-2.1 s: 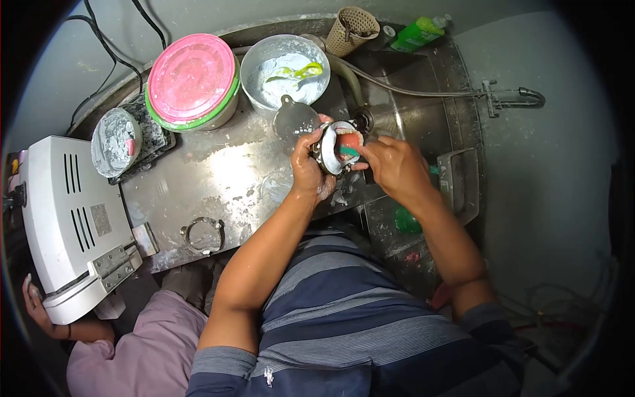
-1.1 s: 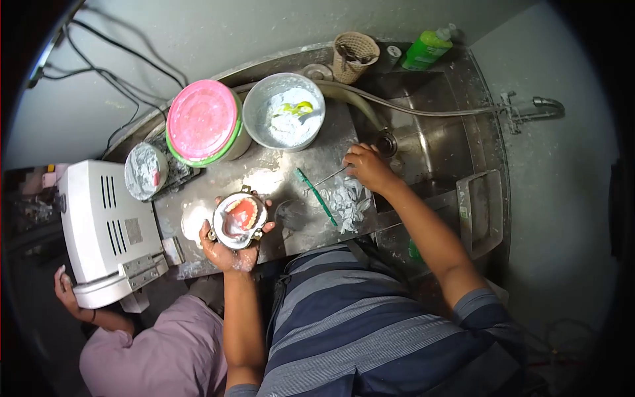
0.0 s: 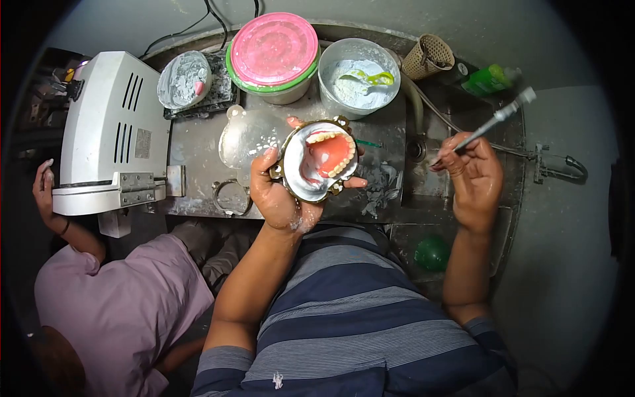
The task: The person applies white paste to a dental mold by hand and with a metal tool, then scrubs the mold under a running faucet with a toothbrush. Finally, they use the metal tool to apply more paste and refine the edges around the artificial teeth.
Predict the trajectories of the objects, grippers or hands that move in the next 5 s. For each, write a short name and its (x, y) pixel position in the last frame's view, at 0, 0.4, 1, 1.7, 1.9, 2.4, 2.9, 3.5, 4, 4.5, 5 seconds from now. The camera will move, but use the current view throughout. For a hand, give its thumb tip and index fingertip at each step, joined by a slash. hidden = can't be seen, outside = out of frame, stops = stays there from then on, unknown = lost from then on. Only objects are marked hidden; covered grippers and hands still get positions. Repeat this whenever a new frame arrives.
brass dental flask with denture mold: (319, 160) (330, 168) (327, 173) (333, 177) (333, 179) (334, 183) (338, 183) (336, 187) (339, 188) stops
metal dental spatula: (483, 129) (411, 189) (409, 190) (413, 184) (411, 182) (409, 179) (408, 176) (406, 176) (411, 186) (411, 181) (405, 180)
left hand: (262, 147)/(303, 115) (275, 161)/(322, 127) (275, 155)/(319, 130) (286, 153)/(328, 136) (285, 155)/(334, 135) (289, 156)/(342, 139) (290, 154)/(341, 142) (288, 155)/(345, 145) (293, 156)/(341, 144) (292, 158)/(342, 145) (294, 157)/(359, 154)
right hand: (446, 152)/(447, 144) (356, 177)/(356, 167) (359, 178)/(356, 170) (351, 190)/(353, 177) (350, 190)/(349, 178) (353, 192)/(355, 180) (354, 184)/(355, 171) (350, 196)/(349, 184) (355, 200)/(354, 189) (356, 197)/(358, 189) (357, 185)/(360, 178)

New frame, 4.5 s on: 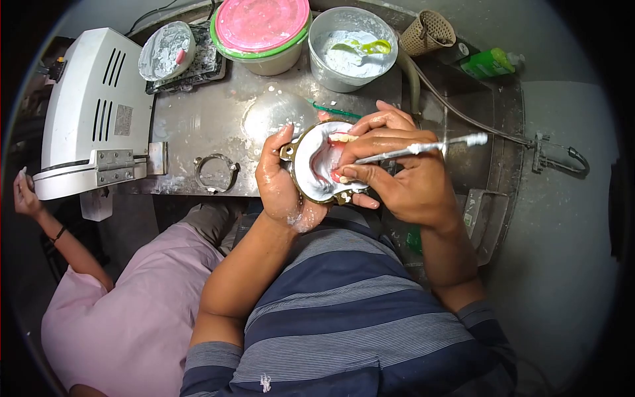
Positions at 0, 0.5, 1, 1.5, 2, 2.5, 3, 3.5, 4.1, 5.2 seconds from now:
brass dental flask with denture mold: (329, 162) (330, 161) (331, 161) (338, 162) (337, 166) (343, 178) (337, 206) (333, 228) (321, 162) (319, 139)
metal dental spatula: (410, 151) (404, 149) (404, 154) (429, 138) (433, 144) (440, 135) (448, 119) (431, 124) (468, 143) (380, 232)
left hand: (274, 124)/(331, 109) (276, 122)/(351, 121) (280, 119)/(344, 120) (275, 124)/(343, 115) (275, 142)/(338, 121) (283, 133)/(347, 128) (305, 130)/(379, 177) (304, 142)/(363, 167) (263, 123)/(330, 100) (265, 131)/(298, 73)
right hand: (346, 167)/(349, 158) (347, 153)/(351, 146) (349, 156)/(351, 146) (371, 139)/(371, 129) (363, 145)/(362, 137) (367, 155)/(370, 147) (383, 164)/(386, 155) (383, 194)/(385, 181) (434, 135)/(421, 128) (338, 195)/(334, 172)

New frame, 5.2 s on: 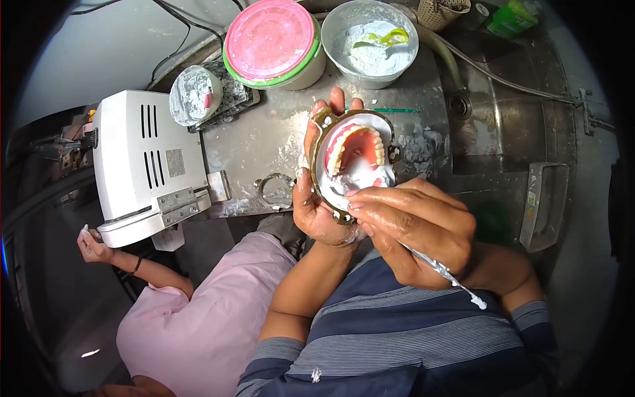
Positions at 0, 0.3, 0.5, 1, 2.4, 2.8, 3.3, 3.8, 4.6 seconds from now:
brass dental flask with denture mold: (352, 164) (348, 164) (347, 165) (344, 167) (352, 204) (352, 206) (345, 206) (334, 210) (333, 210)
metal dental spatula: (419, 255) (423, 241) (424, 224) (427, 201) (485, 167) (480, 162) (484, 170) (483, 170) (486, 162)
left hand: (298, 169)/(315, 100) (297, 176)/(307, 105) (296, 181)/(305, 106) (297, 183)/(303, 109) (280, 156)/(355, 150) (257, 167)/(340, 143) (245, 179)/(332, 144) (247, 179)/(362, 157) (254, 186)/(381, 163)
right hand: (377, 220)/(367, 203) (379, 211)/(367, 197) (378, 202)/(364, 191) (375, 193)/(363, 184) (423, 188)/(420, 182) (414, 182)/(411, 180) (417, 185)/(413, 184) (413, 195)/(405, 188) (420, 189)/(410, 183)

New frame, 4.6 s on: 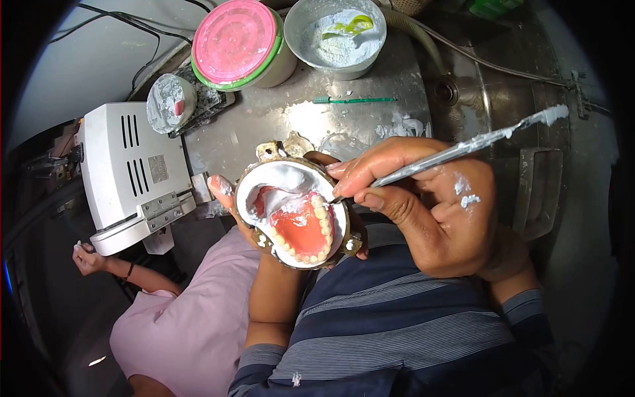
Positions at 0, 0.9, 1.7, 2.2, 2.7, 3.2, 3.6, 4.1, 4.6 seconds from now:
brass dental flask with denture mold: (292, 211) (290, 200) (293, 196) (293, 192) (288, 194) (288, 190) (289, 192) (292, 190) (296, 190)
metal dental spatula: (446, 155) (427, 135) (433, 138) (429, 133) (435, 145) (427, 136) (425, 139) (427, 134) (429, 132)
left hand: (210, 194)/(346, 159) (218, 178)/(345, 159) (220, 175)/(342, 153) (228, 169)/(342, 148) (226, 171)/(335, 141) (238, 159)/(336, 153) (226, 167)/(337, 141) (235, 170)/(337, 142) (234, 160)/(363, 144)
right hand: (366, 190)/(356, 184) (368, 172)/(354, 164) (371, 174)/(361, 170) (375, 169)/(362, 165) (372, 177)/(358, 170) (370, 174)/(357, 169) (372, 171)/(357, 169) (377, 164)/(362, 165) (383, 165)/(367, 162)

